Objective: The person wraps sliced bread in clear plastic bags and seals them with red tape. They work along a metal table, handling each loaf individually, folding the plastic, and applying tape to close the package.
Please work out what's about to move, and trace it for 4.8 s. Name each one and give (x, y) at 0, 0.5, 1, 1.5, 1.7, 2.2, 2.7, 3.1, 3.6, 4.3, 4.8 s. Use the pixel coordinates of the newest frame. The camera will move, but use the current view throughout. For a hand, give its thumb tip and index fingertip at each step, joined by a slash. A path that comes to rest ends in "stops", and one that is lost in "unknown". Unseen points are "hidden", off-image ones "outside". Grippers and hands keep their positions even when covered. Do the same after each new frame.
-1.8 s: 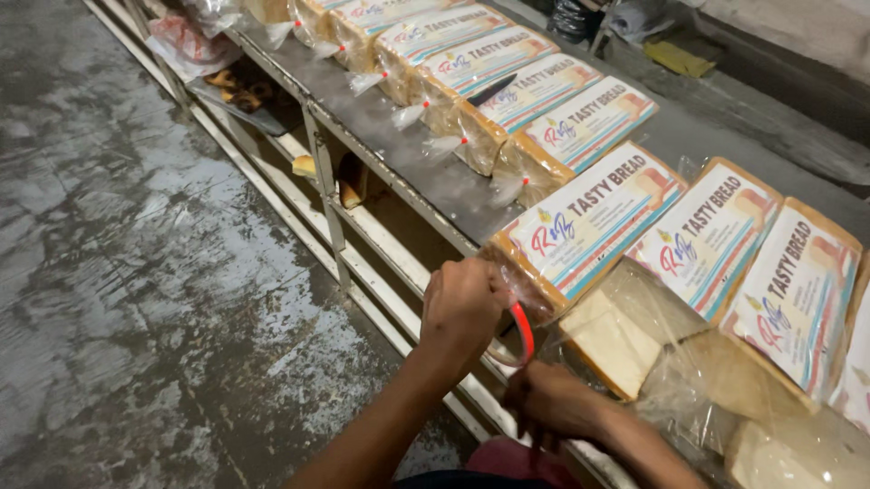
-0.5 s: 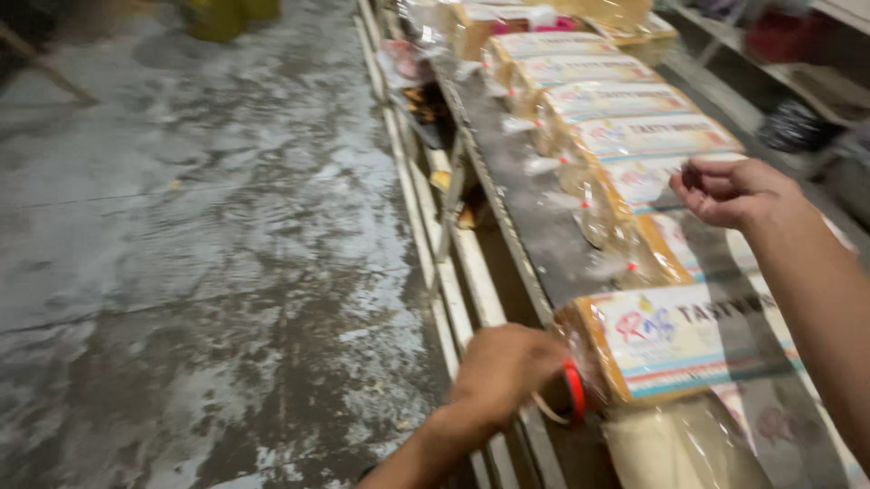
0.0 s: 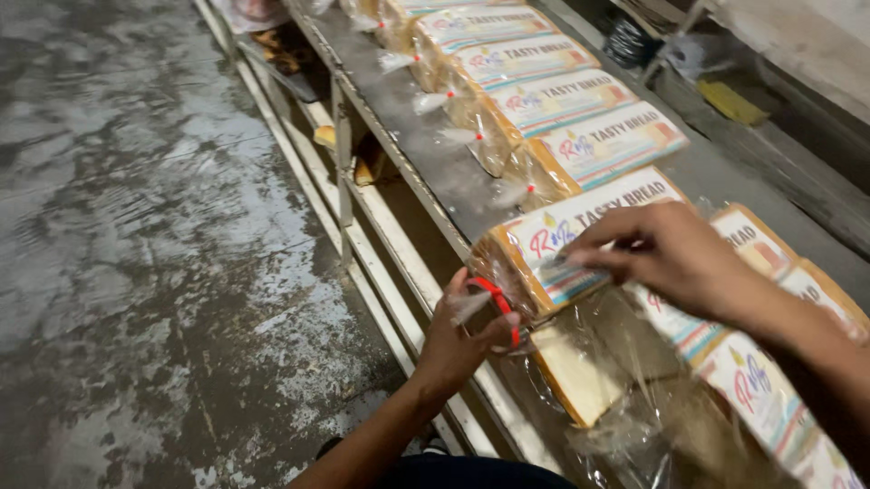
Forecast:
red tape roll: (489, 312) (525, 355) (529, 388) (437, 365) (391, 307) (345, 302) (350, 253) (376, 227) (415, 122) (515, 73) (517, 88)
small dark knife: (568, 262) (515, 310) (506, 286) (497, 261) (405, 235) (347, 234) (380, 178) (488, 76) (517, 39) stops
bagged Tasty Bread loaf: (578, 242) (591, 243) (593, 233) (593, 233) (593, 233) (593, 233) (593, 233) (593, 233) (593, 233) (578, 225) (614, 187)
left hand: (516, 319)/(464, 276) (514, 326)/(506, 326) (516, 352)/(530, 353) (451, 353)/(464, 332) (398, 288)/(407, 248) (348, 275)/(355, 235) (355, 214)/(371, 209) (403, 186)/(394, 186) (429, 97)/(435, 93) (505, 81)/(535, 47) (501, 101)/(540, 67)
right hand: (573, 255)/(568, 253) (543, 315)/(533, 303) (524, 314)/(540, 310) (519, 251)/(503, 238) (441, 245)/(430, 235) (361, 241)/(374, 252) (379, 188)/(387, 203) (495, 88)/(493, 94) (595, 79)/(595, 70) (480, 299)/(487, 324) (545, 271)/(559, 278)

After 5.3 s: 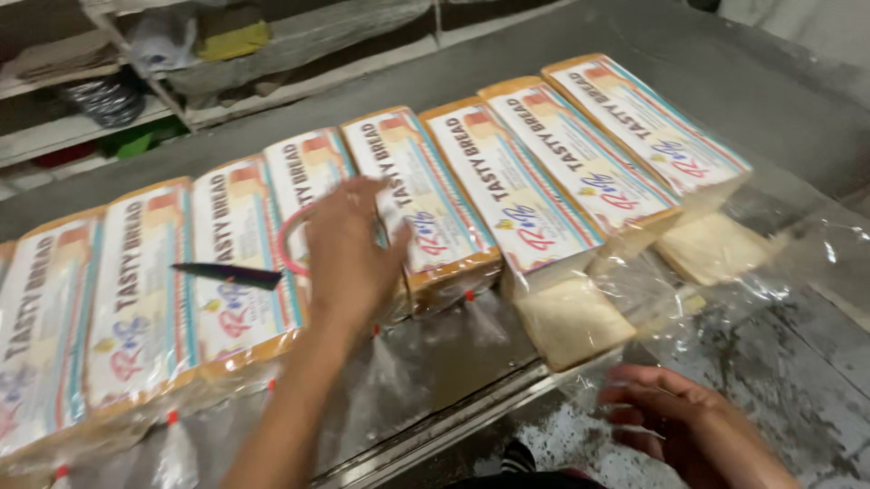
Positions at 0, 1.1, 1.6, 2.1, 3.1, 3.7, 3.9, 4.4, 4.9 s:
red tape roll: (307, 242) (328, 235) stops
bagged Tasty Bread loaf: (510, 190) (511, 206) (508, 185) (514, 185) (529, 204) (532, 206) (533, 208) (511, 186) (479, 177)
white bread slice: (574, 322) (577, 300) (570, 295) (576, 296) (578, 295) (570, 300) (574, 300) (590, 282) hidden
left hand: (408, 228)/(387, 181) (713, 411)/(721, 387) (550, 251)/(547, 236) (528, 288)/(533, 241) (487, 108)/(486, 93) (486, 115)/(489, 96) (505, 129)/(504, 98) (589, 293)/(596, 223) (564, 309)/(608, 268)
right hand: (633, 384)/(612, 377) (594, 279)/(584, 289) (595, 293)/(626, 259) (590, 266)/(620, 242) (603, 255)/(611, 261) (604, 256)/(599, 255) (601, 255)/(600, 260) (600, 300)/(607, 296) (616, 349)/(625, 357)

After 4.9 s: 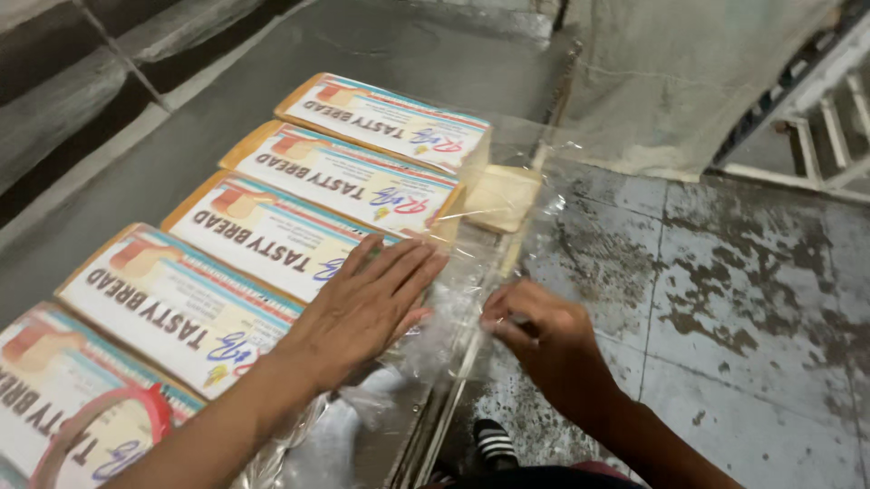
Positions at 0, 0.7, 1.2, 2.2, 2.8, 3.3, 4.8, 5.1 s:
bagged Tasty Bread loaf: (279, 242) (295, 248) (293, 256) (285, 245) (280, 248) (295, 254) stops
left hand: (428, 313)/(439, 257) (436, 322)/(449, 292) (430, 321)/(432, 319) (416, 343)/(423, 308) (396, 348)/(418, 308) (419, 349)/(428, 316) (421, 330)/(425, 318) (426, 323)/(424, 316)
right hand: (485, 318)/(494, 319) (468, 297)/(480, 309) (450, 340)/(471, 318) (495, 361)/(492, 350) (430, 337)/(436, 319) (434, 343)/(431, 334) (459, 315)/(456, 332) (450, 348)/(452, 321)

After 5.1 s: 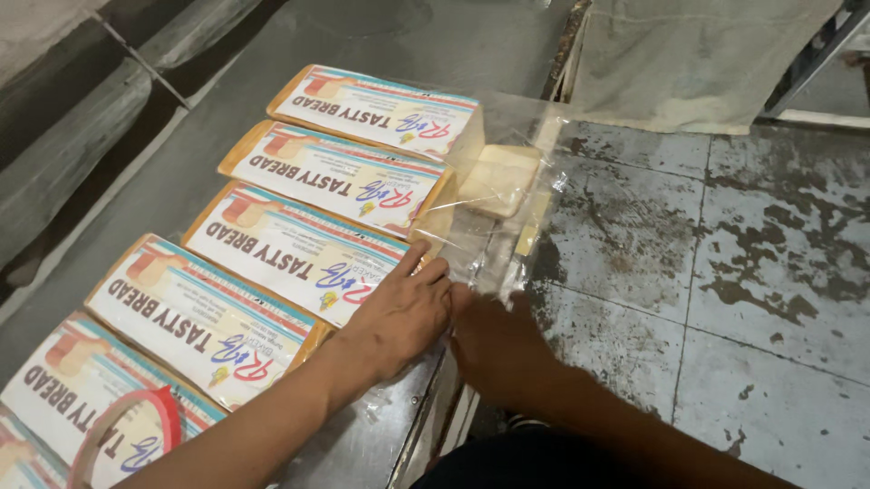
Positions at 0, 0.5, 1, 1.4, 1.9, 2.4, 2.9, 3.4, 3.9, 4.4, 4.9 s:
red tape roll: (125, 441) (125, 441) (125, 441) (125, 441) (125, 441) (125, 441) (125, 441) (125, 441) (125, 441) (59, 482) (180, 316)
bagged Tasty Bread loaf: (299, 254) (304, 255) (307, 256) (303, 261) (310, 257) (306, 255) (339, 241) (356, 227) (352, 224) (285, 276) (342, 309)
left hand: (434, 317)/(433, 309) (436, 323)/(431, 315) (434, 331)/(437, 325) (415, 346)/(427, 340) (428, 337)/(439, 326) (442, 324)/(452, 321) (479, 307)/(492, 315) (474, 280)/(482, 267) (462, 285)/(469, 277) (413, 330)/(426, 317) (409, 353)/(419, 336)
right hand: (461, 340)/(464, 312) (460, 343)/(469, 326) (455, 321)/(466, 335) (451, 343)/(454, 320) (453, 322)/(451, 338) (459, 328)/(448, 323) (481, 297)/(483, 318) (479, 240)/(490, 253) (243, 213)/(224, 186) (126, 443)/(100, 441) (197, 307)/(215, 287)

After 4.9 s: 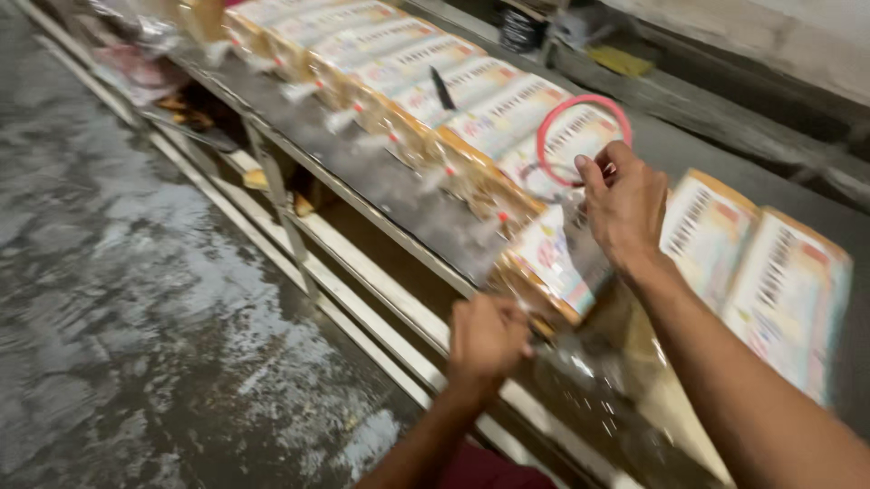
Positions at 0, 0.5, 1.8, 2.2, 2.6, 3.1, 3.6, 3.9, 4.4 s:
red tape roll: (583, 140) (646, 351) (600, 419) (607, 421) (606, 417) (527, 372) (534, 362) (497, 317) (602, 331)
bagged Tasty Bread loaf: (564, 258) (609, 279) (616, 278) (615, 275) (618, 273) (617, 278) (629, 268) (635, 265) (656, 257)
left hand: (517, 306)/(528, 322) (527, 337)/(528, 330) (530, 355)/(524, 341) (526, 354)/(521, 340) (528, 353)/(527, 338) (536, 353)/(531, 354) (542, 358)/(532, 347) (547, 357)/(538, 348) (539, 356)/(530, 341)
right hand: (582, 166)/(594, 178) (661, 297)/(690, 275) (583, 367)/(582, 356) (585, 365)/(588, 360) (583, 372)/(588, 359) (554, 404)/(542, 384) (485, 320)/(480, 308) (464, 317)/(461, 301) (567, 299)/(579, 275)

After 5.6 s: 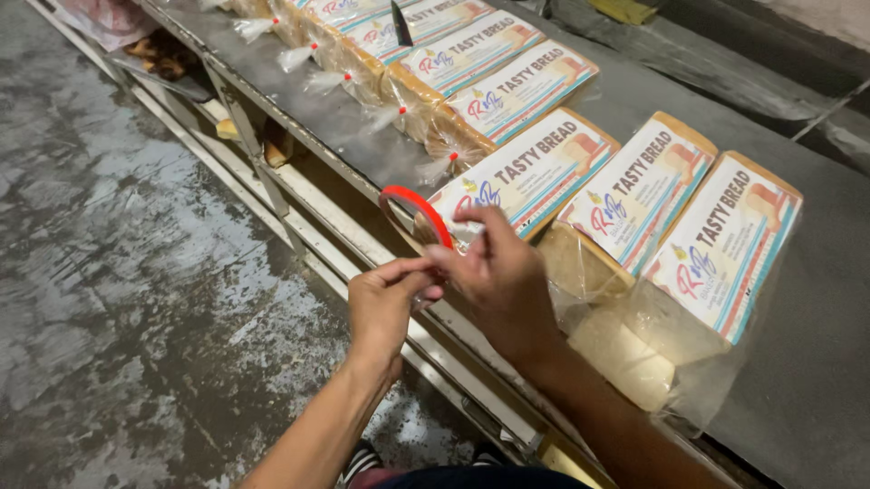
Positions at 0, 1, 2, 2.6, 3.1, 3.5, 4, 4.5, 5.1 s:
red tape roll: (416, 225) (465, 301) (462, 284) (447, 275) (478, 310) (486, 312) (480, 315) (462, 375) (437, 307)
small dark knife: (401, 23) (401, 23) (412, 16) (488, 185) (430, 267) (445, 281) (448, 285) (489, 256) (465, 241)
bagged Tasty Bread loaf: (523, 181) (517, 192) (514, 189) (519, 193) (506, 190) (513, 190) (511, 195) (503, 195) (503, 195)
left hand: (430, 273)/(437, 261) (438, 265)/(435, 273) (454, 261)/(447, 257) (487, 298)/(422, 241) (474, 288)/(467, 276) (475, 288)/(460, 279) (469, 294)/(469, 288) (478, 354)/(483, 346) (471, 302)/(475, 279)
right hand: (441, 257)/(460, 232) (463, 324)/(466, 307) (410, 28)/(426, 36) (523, 168)/(503, 174) (456, 271)/(475, 251) (466, 279)/(486, 262) (458, 277)/(488, 266) (515, 244)/(525, 261) (495, 254)/(494, 274)

